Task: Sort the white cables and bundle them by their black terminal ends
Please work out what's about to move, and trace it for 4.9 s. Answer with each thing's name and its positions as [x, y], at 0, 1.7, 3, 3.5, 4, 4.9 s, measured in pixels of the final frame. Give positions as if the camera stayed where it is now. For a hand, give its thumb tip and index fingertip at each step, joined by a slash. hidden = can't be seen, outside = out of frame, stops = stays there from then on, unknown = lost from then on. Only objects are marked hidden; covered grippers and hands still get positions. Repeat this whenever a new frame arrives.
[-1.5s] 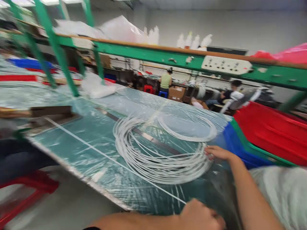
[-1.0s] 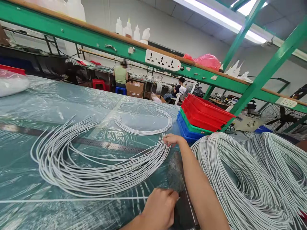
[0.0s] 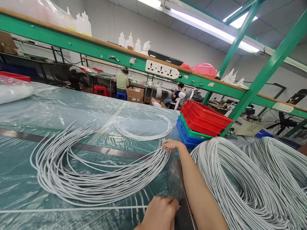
curved bundle of plain white cables: [94, 191] [94, 191] [94, 191] [94, 191] [94, 191] [100, 188]
single white cable: [72, 209] [65, 211] hidden hidden hidden hidden
left hand: [174, 212]/[173, 215] [111, 185]/[115, 179] unknown
right hand: [162, 147]/[162, 148] [161, 134]/[165, 139] [171, 136]/[173, 136] [171, 142]/[170, 143] [169, 141]/[169, 144] [168, 139]/[168, 140]

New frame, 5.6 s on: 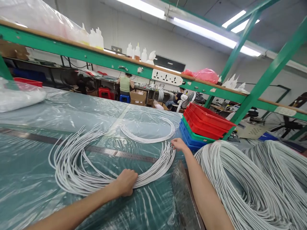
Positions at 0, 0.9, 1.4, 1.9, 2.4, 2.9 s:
curved bundle of plain white cables: [106, 186] [65, 199] outside outside hidden hidden
left hand: [128, 187]/[133, 182] [127, 190]/[136, 178] [106, 195]/[117, 184] [102, 226]/[117, 195] [119, 113]/[123, 102] [115, 124]/[134, 127]
right hand: [170, 140]/[170, 143] outside [145, 164]/[141, 172] [131, 173]/[135, 186] [110, 200]/[125, 204] [113, 208]/[126, 217]

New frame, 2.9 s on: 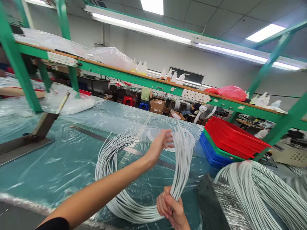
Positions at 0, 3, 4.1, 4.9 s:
curved bundle of plain white cables: [137, 214] [184, 209] [189, 210] [163, 207]
left hand: [166, 130]/[174, 133] [165, 196]/[173, 184] [246, 170]/[246, 173] [252, 180]/[256, 195]
right hand: [164, 192]/[169, 204] [211, 184]/[207, 199] [209, 186]/[205, 199] [205, 192]/[203, 208]

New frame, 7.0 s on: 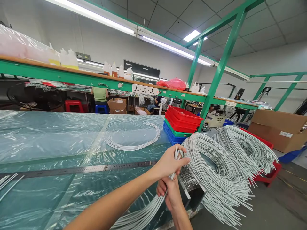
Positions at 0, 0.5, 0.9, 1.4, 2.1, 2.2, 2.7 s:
curved bundle of plain white cables: [139, 217] [139, 218] [137, 219] [144, 217] [146, 219] stops
left hand: [193, 159]/[186, 153] [188, 156]/[186, 158] [188, 164]/[185, 162] [180, 167]/[179, 171] [183, 161]/[172, 171] [181, 170]/[173, 169] [175, 174]/[170, 171]
right hand: [159, 173]/[166, 174] [161, 175]/[164, 177] [161, 174]/[163, 175] [157, 175]/[159, 177] stops

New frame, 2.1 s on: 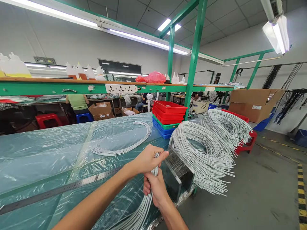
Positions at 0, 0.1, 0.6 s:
left hand: [168, 154]/[160, 165] [168, 163]/[160, 163] [163, 168]/[158, 166]

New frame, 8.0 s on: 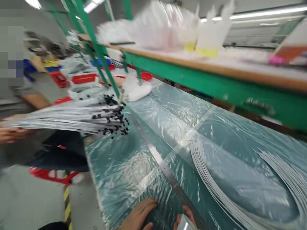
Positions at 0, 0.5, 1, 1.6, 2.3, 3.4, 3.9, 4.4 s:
roll of clear tape: [166, 213] outside outside outside outside outside stops
bundle of white cables with black ends: [72, 118] [72, 118] [72, 118] [72, 118] [72, 118] [126, 159] [120, 163] [124, 163]

